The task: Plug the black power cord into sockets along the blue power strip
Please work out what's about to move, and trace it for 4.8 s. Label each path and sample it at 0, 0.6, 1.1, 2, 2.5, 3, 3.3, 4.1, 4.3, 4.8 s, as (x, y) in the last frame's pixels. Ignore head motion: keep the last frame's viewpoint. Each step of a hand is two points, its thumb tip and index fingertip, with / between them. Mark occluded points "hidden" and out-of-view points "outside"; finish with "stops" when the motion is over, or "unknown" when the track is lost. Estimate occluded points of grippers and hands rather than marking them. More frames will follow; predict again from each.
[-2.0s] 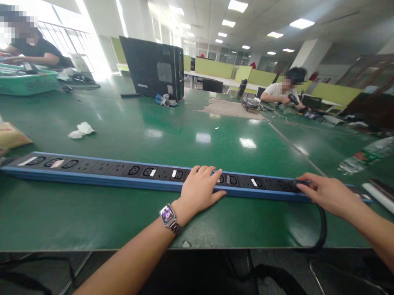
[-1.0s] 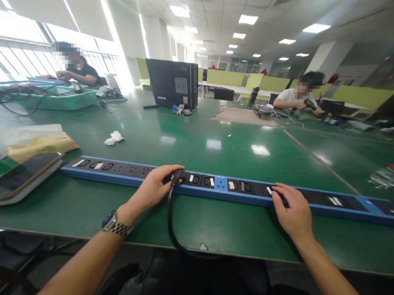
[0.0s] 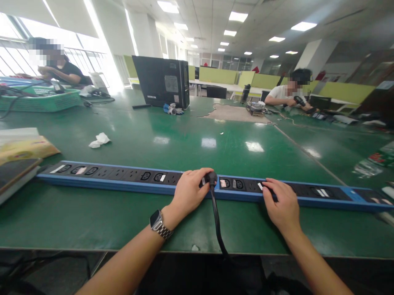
black power cord with plug: (216, 213) (240, 212) (278, 222) (273, 222) (342, 226) (335, 227) (340, 226) (301, 236) (245, 227) (153, 218)
left hand: (210, 181)/(215, 172) (230, 181)/(232, 162) (233, 189)/(229, 177) (235, 190)/(230, 177) (235, 189)/(230, 177) (235, 190)/(230, 177) (235, 190)/(230, 177) (246, 201)/(250, 181) (236, 199)/(251, 191) (168, 180)/(170, 169)
right hand: (266, 189)/(263, 185) (262, 182)/(258, 176) (257, 179)/(254, 179) (257, 178)/(258, 179) (309, 185)/(307, 183) (305, 186)/(306, 185) (307, 189)/(306, 186) (280, 193)/(277, 181) (255, 205)/(247, 186) (268, 191)/(268, 181)

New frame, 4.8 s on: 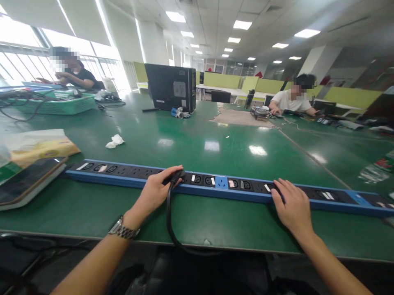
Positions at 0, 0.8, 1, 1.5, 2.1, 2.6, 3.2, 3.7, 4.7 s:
black power cord with plug: (169, 211) (216, 210) (225, 212) (241, 211) (277, 219) (330, 220) (344, 222) (176, 207) (182, 201)
left hand: (182, 177)/(182, 168) (221, 180)/(223, 171) (223, 181)/(228, 172) (234, 182)/(239, 162) (232, 194)/(226, 174) (233, 193)/(227, 173) (240, 194)/(235, 173) (187, 176)/(180, 165) (199, 173)/(197, 163)
right hand: (273, 191)/(274, 182) (274, 191)/(273, 181) (273, 190)/(273, 181) (279, 184)/(274, 179) (265, 179)/(264, 180) (300, 171)/(300, 172) (300, 177)/(302, 178) (263, 179)/(265, 176) (266, 184)/(262, 180)

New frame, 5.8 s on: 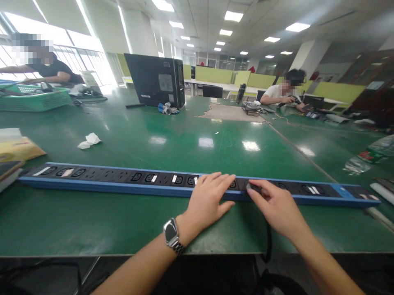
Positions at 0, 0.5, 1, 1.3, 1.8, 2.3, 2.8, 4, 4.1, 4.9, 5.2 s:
black power cord with plug: (269, 231) (263, 222) (332, 220) (330, 220) (182, 215) (145, 219) (140, 218) (205, 215) (208, 216) (240, 216) (286, 220)
left hand: (231, 199)/(235, 176) (216, 194)/(214, 174) (216, 193)/(214, 175) (215, 193)/(214, 174) (193, 177)/(193, 164) (170, 181)/(167, 170) (163, 182)/(164, 170) (203, 183)/(207, 172) (204, 183)/(208, 173) (230, 187)/(230, 163) (227, 188)/(226, 170)
right hand: (247, 190)/(245, 184) (246, 179)/(246, 178) (299, 184)/(301, 184) (297, 182)/(302, 184) (234, 178)/(231, 175) (239, 183)/(236, 178) (239, 182)/(236, 178) (239, 182)/(236, 178) (240, 182)/(236, 178) (244, 180)/(239, 175) (261, 180)/(257, 177)

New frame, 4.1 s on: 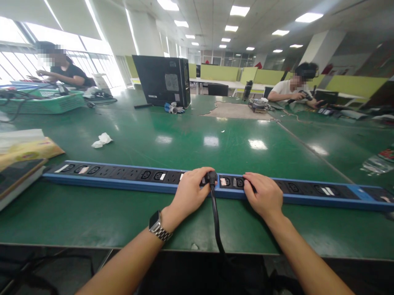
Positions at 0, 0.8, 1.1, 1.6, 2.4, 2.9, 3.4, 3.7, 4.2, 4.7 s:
black power cord with plug: (215, 215) (248, 216) (297, 222) (276, 224) (346, 224) (243, 217) (152, 215) (150, 215) (152, 210) (168, 207)
left hand: (211, 183)/(215, 173) (237, 187)/(238, 163) (234, 188)/(233, 170) (228, 183)/(224, 174) (228, 183)/(224, 175) (223, 190)/(231, 176) (167, 181)/(171, 170) (165, 181)/(170, 171) (167, 180)/(169, 170) (185, 175)/(184, 166)
right hand: (247, 181)/(243, 177) (252, 179)/(246, 174) (270, 179)/(265, 177) (252, 178)/(251, 178) (308, 185)/(311, 185) (245, 187)/(241, 178) (263, 181)/(261, 179) stops

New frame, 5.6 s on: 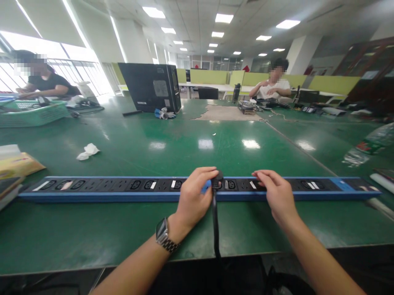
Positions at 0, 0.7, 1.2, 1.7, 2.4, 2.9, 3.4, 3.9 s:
black power cord with plug: (215, 215) (265, 223) (313, 210) (334, 218) (336, 212) (335, 216) (268, 222) (148, 225)
left hand: (215, 183)/(222, 176) (229, 196)/(223, 175) (230, 196)/(222, 173) (230, 196)/(222, 173) (231, 197)/(222, 174) (231, 196)/(222, 174) (234, 197)/(234, 176) (154, 186)/(157, 176)
right hand: (255, 175)/(251, 176) (246, 181)/(246, 180) (278, 166)/(278, 164) (300, 181)/(299, 181) (299, 183)/(301, 182) (299, 182)/(300, 182) (247, 185)/(245, 177) (249, 177)/(250, 181)

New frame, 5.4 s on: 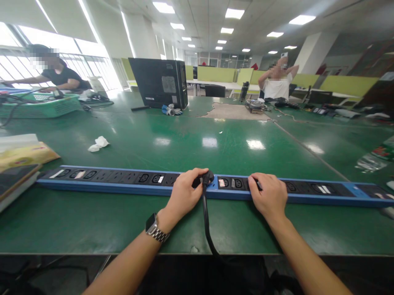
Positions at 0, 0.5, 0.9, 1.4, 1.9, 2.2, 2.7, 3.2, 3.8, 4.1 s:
black power cord with plug: (206, 213) (215, 215) (269, 252) (275, 217) (288, 214) (342, 221) (326, 220) (165, 216) (154, 217) (201, 215)
left hand: (203, 182)/(208, 173) (208, 185)/(214, 178) (246, 213)/(249, 195) (224, 189)/(219, 171) (225, 188)/(219, 171) (226, 189)/(219, 171) (228, 190)/(223, 170) (177, 180)/(170, 165) (171, 179)/(172, 166) (207, 183)/(206, 172)
right hand: (251, 178)/(250, 178) (251, 178)/(251, 179) (243, 208)/(241, 202) (257, 176)/(257, 181) (268, 169)/(270, 172) (307, 179)/(309, 182) (293, 177)/(297, 179) (249, 180)/(249, 177) (250, 184)/(248, 181) (250, 184)/(247, 180)

